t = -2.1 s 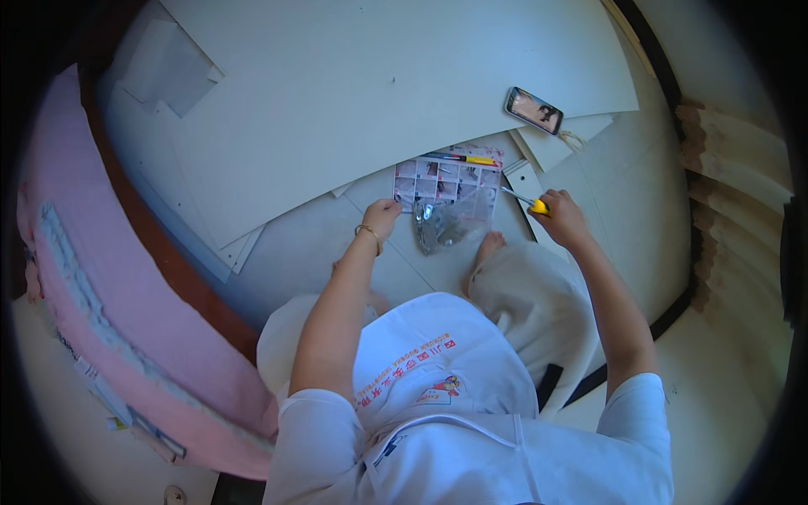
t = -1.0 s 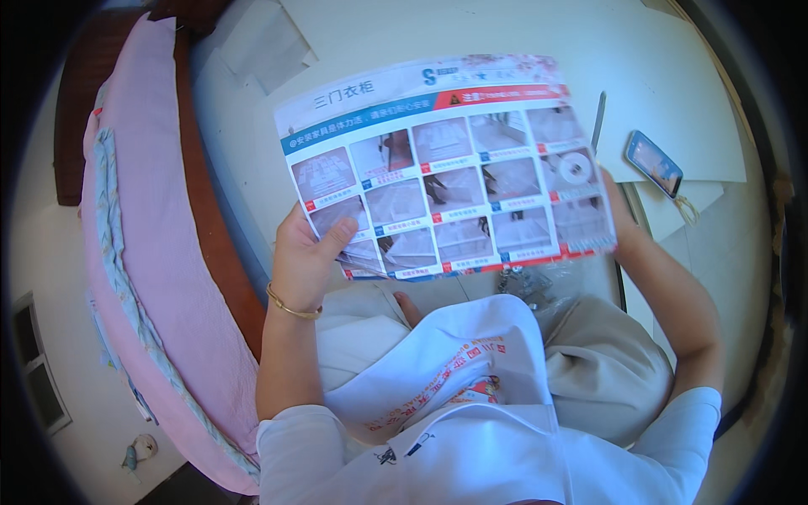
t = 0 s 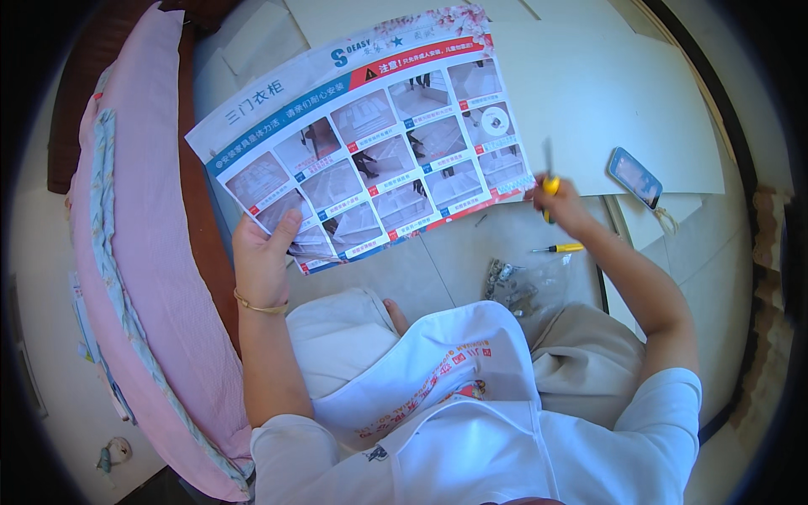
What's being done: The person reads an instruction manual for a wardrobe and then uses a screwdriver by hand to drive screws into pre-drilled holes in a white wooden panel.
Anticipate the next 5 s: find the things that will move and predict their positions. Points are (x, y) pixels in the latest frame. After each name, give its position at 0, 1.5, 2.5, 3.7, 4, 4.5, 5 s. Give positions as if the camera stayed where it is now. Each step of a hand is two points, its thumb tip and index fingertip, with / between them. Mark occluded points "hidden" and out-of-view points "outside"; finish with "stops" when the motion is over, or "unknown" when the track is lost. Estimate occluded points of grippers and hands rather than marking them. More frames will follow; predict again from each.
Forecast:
printed instruction sheet: (369, 141) (413, 161) (421, 164) (419, 167) (423, 168) (725, 218) (739, 267)
green and yellow screwdriver: (550, 183) (625, 150) (623, 152) (622, 151) (613, 156) (728, 293) (722, 338)
left hand: (297, 210)/(286, 187) (308, 239)/(296, 208) (317, 249)/(305, 218) (318, 242)/(305, 212) (319, 233)/(301, 205) (418, 220)/(410, 190) (473, 222)/(490, 184)
right hand: (530, 189)/(524, 190) (595, 140)/(590, 152) (594, 141)/(586, 155) (590, 140)/(584, 154) (572, 147)/(569, 148) (726, 272)/(721, 264) (721, 321)/(719, 320)

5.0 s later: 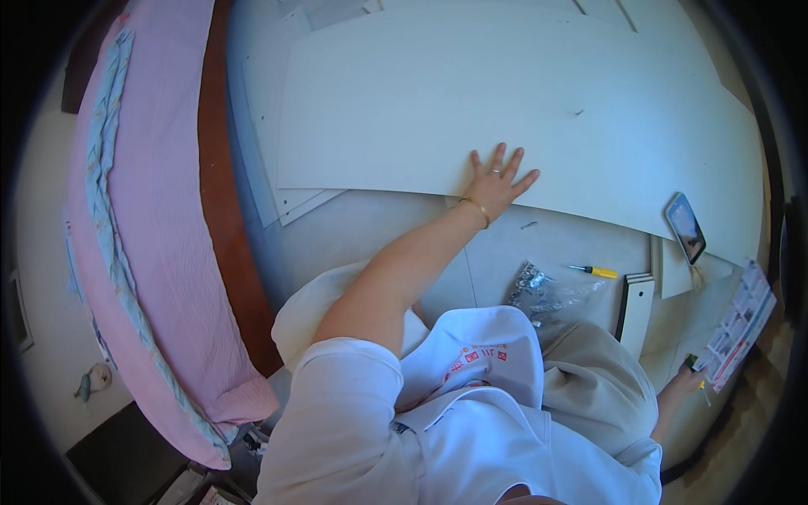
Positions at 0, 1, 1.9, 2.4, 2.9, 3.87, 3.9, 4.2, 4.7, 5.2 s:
printed instruction sheet: (737, 326) (710, 212) stops
green and yellow screwdriver: (701, 383) (566, 298) (612, 241) (599, 258) (610, 264) (616, 70) (611, 59) (604, 37) (601, 32) (595, 19)
metal screw: (529, 225) (531, 226) hidden hidden (550, 27) (573, 43) stops
left hand: (508, 202)/(537, 169) (518, 231)/(517, 222) (527, 92)/(522, 86) (517, 79)/(516, 70) (551, 38)/(551, 37) (571, 50)/(572, 46) (572, 50)/(573, 46) (576, 49)/(574, 46) stops
right hand: (705, 367)/(704, 364) (574, 298)/(571, 281) (606, 224)/(598, 225) (597, 240)/(591, 240) (605, 247)/(596, 253) (624, 89)/(628, 80) (623, 77)/(627, 65) (613, 48)/(612, 41) (611, 42)/(609, 36) (616, 34)/(613, 28)

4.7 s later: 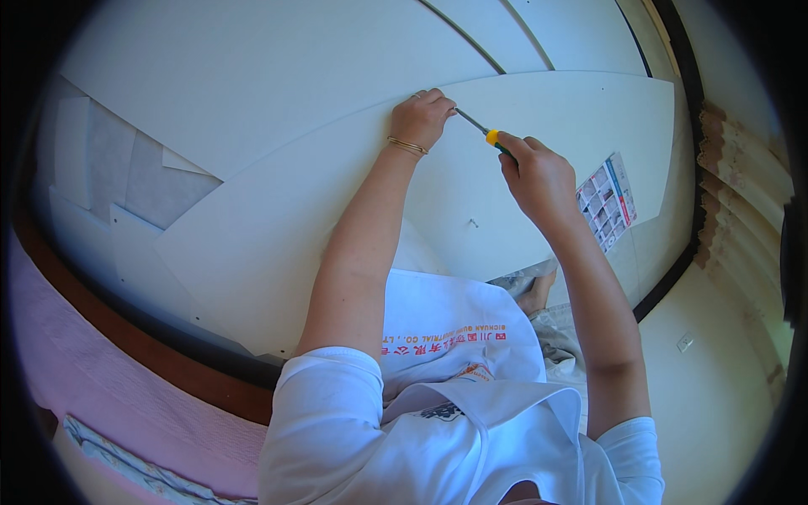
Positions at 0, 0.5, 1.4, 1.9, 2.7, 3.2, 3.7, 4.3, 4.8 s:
green and yellow screwdriver: (492, 136) (486, 123) (501, 143) (530, 165) (512, 166) (516, 161) (521, 156) (516, 152) (500, 140)
metal screw: (453, 110) (456, 108) (460, 130) (503, 138) (476, 119) (455, 106) (461, 116) stops
left hand: (453, 111)/(453, 107) (456, 111)/(454, 107) (415, 123)/(431, 104) (496, 145)/(495, 133) (441, 99)/(443, 90) (457, 110)/(455, 102) (456, 118)/(453, 114) stops
right hand: (506, 157)/(503, 142) (514, 146)/(511, 144) (518, 159)/(515, 144) (545, 190)/(545, 168) (525, 194)/(527, 170) (529, 194)/(534, 167) (540, 185)/(531, 150) (539, 179)/(526, 143) (528, 165)/(504, 138)

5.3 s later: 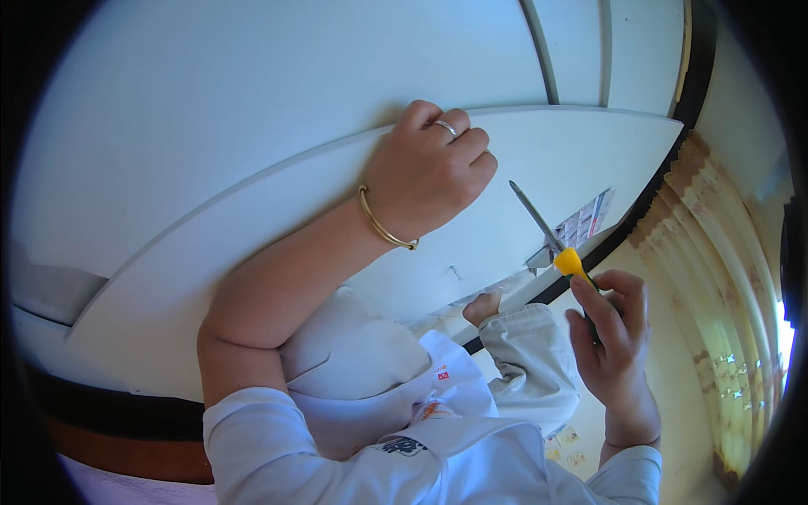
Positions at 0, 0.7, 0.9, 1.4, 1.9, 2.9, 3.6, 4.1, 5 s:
green and yellow screwdriver: (567, 261) (560, 253) (559, 252) (560, 249) (554, 251) (558, 246) (552, 249) stops
left hand: (471, 161)/(472, 164) (475, 161)/(480, 158) (476, 161)/(480, 158) (472, 163)/(480, 162) (472, 162)/(482, 159) (433, 103)/(471, 75) (440, 102)/(469, 82) (436, 100)/(469, 87) (439, 106)/(468, 97)
right hand: (580, 312)/(578, 282) (578, 301)/(574, 271) (582, 298)/(572, 269) (581, 296)/(578, 269) (568, 308)/(575, 288) (571, 299)/(587, 274) (563, 298)/(576, 270) (578, 283)/(587, 255) (562, 293)/(557, 274)

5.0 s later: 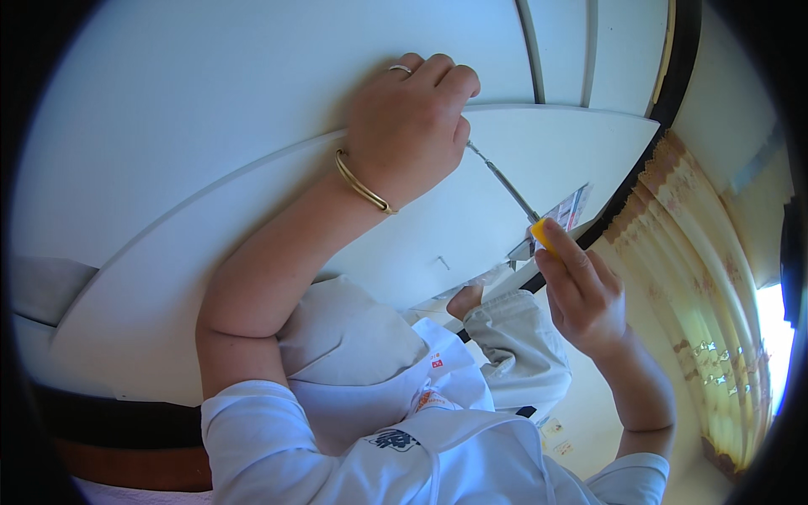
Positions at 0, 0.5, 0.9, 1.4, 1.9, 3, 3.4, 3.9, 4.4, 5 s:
left hand: (441, 101)/(468, 94) (436, 106)/(464, 102) (434, 110)/(455, 113) (432, 112)/(454, 115) (433, 115)/(454, 116) (436, 117)/(450, 119) (434, 124)/(457, 119) stops
right hand: (552, 269)/(548, 251) (562, 266)/(561, 242) (567, 260)/(575, 221) (555, 262)/(557, 237) (558, 274)/(550, 237) (562, 262)/(555, 234) (569, 278)/(549, 245) (569, 255)/(564, 222) (552, 264)/(544, 224) (556, 277)/(541, 228)

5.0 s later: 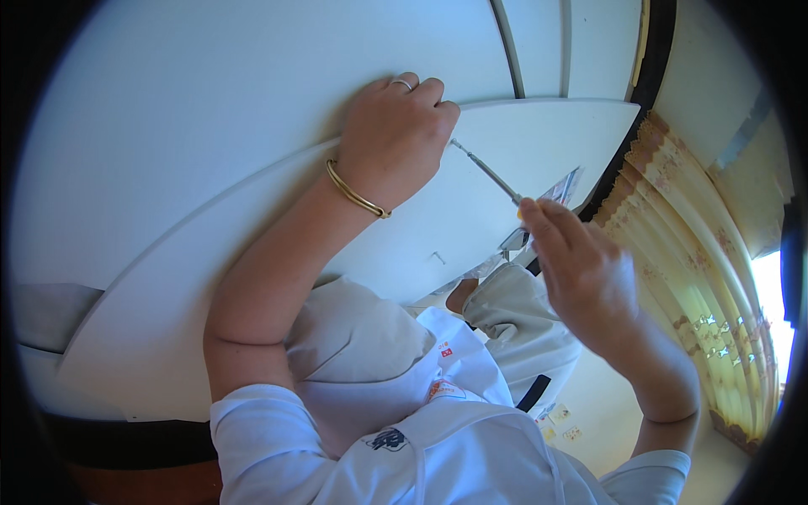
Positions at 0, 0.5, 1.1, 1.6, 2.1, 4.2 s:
metal screw: (461, 148) (459, 150) (463, 148) (462, 146) (462, 147) (504, 190)
left hand: (423, 121)/(445, 116) (432, 128)/(430, 130) (424, 123)/(443, 121) (425, 121)/(446, 118) (432, 115)/(444, 103) (466, 260)/(466, 254)
right hand: (552, 252)/(534, 209) (555, 230)/(540, 205) (540, 251)/(526, 209) (541, 229)/(531, 197) (554, 210)/(538, 185) (525, 220)/(546, 204)

